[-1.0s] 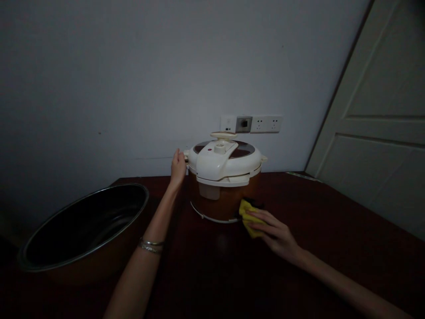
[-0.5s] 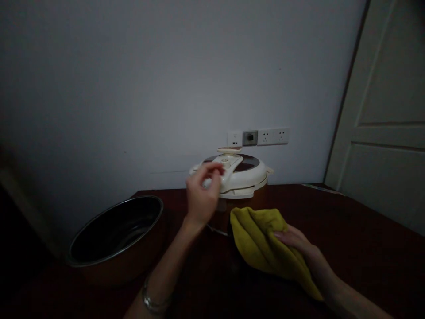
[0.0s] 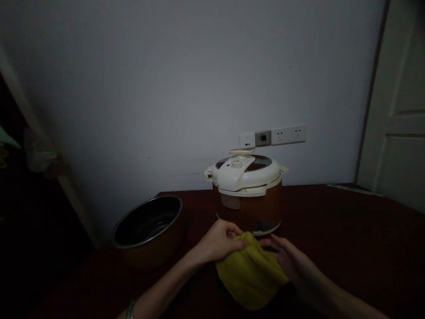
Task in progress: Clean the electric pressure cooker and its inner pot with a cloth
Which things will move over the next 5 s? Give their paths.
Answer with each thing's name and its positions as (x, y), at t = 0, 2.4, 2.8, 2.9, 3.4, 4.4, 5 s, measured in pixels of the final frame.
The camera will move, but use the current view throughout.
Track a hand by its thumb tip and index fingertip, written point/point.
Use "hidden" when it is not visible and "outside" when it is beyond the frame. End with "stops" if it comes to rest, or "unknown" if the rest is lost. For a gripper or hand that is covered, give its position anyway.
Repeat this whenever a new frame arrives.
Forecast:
yellow and black cleaning cloth: (250, 270) (215, 207) (218, 216) (219, 217) (218, 217) (224, 224) (253, 235)
left hand: (248, 241)/(246, 241) (218, 192)/(225, 195) (216, 204)/(223, 206) (217, 208)/(223, 209) (221, 216)/(221, 216) (228, 225)/(227, 222) (247, 229)/(244, 224)
right hand: (271, 236)/(259, 247) (284, 245)/(280, 251) (285, 248)/(281, 252) (284, 249)/(280, 252) (284, 252)/(280, 255) (284, 255)/(279, 257) (284, 254)/(279, 260)

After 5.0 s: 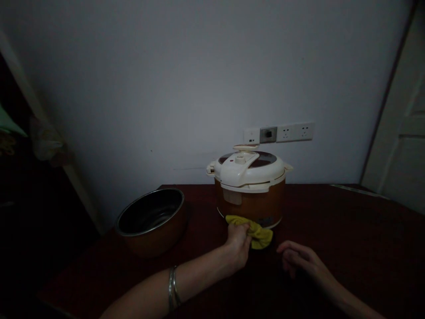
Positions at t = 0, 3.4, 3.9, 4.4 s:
yellow and black cleaning cloth: (252, 230) hidden hidden (214, 180)

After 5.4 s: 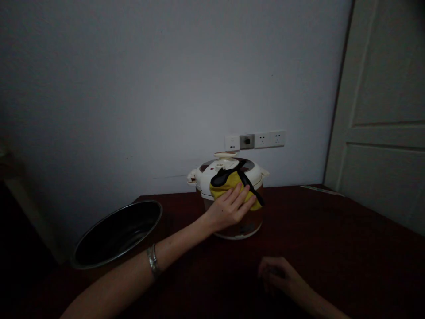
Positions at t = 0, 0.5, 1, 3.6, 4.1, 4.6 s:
yellow and black cleaning cloth: (234, 186) (242, 190) (264, 199) (227, 171) (211, 171) (225, 205)
left hand: (242, 208)/(254, 199) (249, 207)/(258, 200) (261, 202)/(272, 186) (198, 180)/(198, 178) (190, 180)/(194, 179) (190, 183)/(194, 179)
right hand: (261, 275)/(260, 280) (263, 261)/(261, 268) (261, 208)/(258, 175) (225, 194)/(214, 175) (205, 195)/(202, 178) (220, 222)/(213, 215)

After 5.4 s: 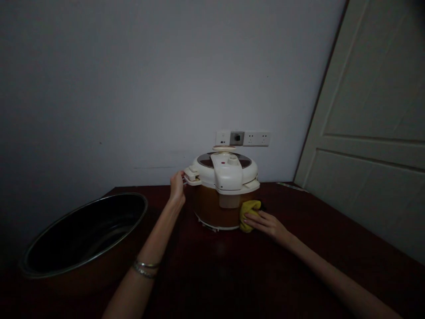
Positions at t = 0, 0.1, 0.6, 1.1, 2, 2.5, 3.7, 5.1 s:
yellow and black cleaning cloth: (250, 214) (247, 215) (242, 215) (244, 212) (259, 193) (213, 233) (261, 212) (279, 243)
left hand: (184, 173)/(188, 173) (185, 174)/(188, 173) (186, 173)/(189, 172) (187, 174)/(190, 173) (186, 173)/(190, 173) (187, 174)/(190, 173) (183, 175)/(186, 173) (204, 99)/(208, 99)
right hand: (256, 226)/(243, 223) (254, 227)/(241, 224) (249, 224)/(237, 220) (250, 224)/(241, 216) (257, 196)/(253, 192) (217, 248)/(206, 241) (272, 225)/(256, 212) (266, 200)/(256, 202)

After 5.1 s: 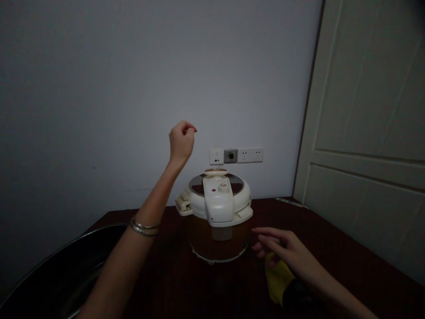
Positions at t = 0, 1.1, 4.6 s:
right hand: (258, 236)/(250, 232) (252, 201)/(246, 208) (273, 251)/(264, 243)

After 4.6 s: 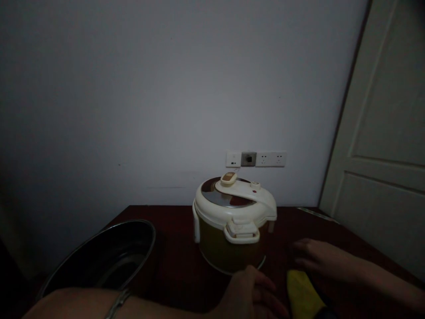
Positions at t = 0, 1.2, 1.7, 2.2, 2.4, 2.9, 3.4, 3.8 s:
yellow and black cleaning cloth: (305, 296) (270, 236) (259, 252) (265, 250) (252, 256) (206, 229) (214, 243) (229, 266)
left hand: (260, 267)/(272, 284) (194, 192)/(193, 188) unknown
right hand: (299, 269)/(287, 257) (268, 245)/(272, 225) (256, 255)/(262, 242) (262, 249)/(264, 238) (250, 269)/(249, 250) (198, 247)/(191, 234) (214, 257)/(202, 245) (227, 286)/(212, 277)

